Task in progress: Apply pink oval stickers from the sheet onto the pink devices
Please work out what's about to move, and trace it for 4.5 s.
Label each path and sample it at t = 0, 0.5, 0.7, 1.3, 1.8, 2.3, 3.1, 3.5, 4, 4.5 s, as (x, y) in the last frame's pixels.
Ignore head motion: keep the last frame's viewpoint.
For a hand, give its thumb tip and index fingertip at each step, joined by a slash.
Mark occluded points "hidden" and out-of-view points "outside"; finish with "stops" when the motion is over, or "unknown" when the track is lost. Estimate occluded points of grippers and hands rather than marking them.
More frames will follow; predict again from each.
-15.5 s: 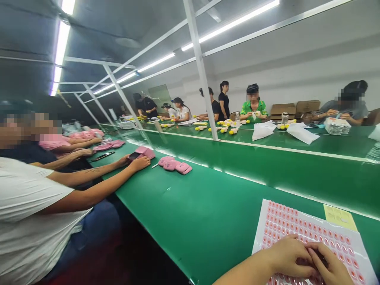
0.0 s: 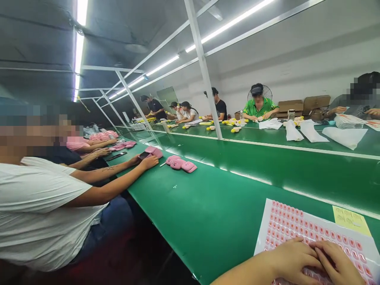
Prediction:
left hand: outside/(325, 274) outside/(330, 280) outside/(326, 280) outside/(327, 281) outside/(327, 282) outside/(326, 284) (307, 277)/(323, 284) (309, 283)/(324, 282) (307, 275)/(323, 284) (308, 275)/(324, 284)

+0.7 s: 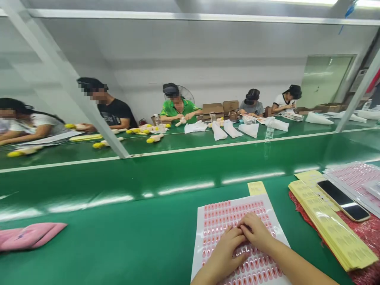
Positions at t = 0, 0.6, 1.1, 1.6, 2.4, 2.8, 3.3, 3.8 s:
left hand: (247, 259)/(254, 241) (247, 258)/(254, 242) (246, 260)/(254, 242) (248, 259)/(254, 244) (243, 251)/(253, 246) (245, 254)/(253, 244) (243, 249)/(253, 246) (243, 248)/(253, 246)

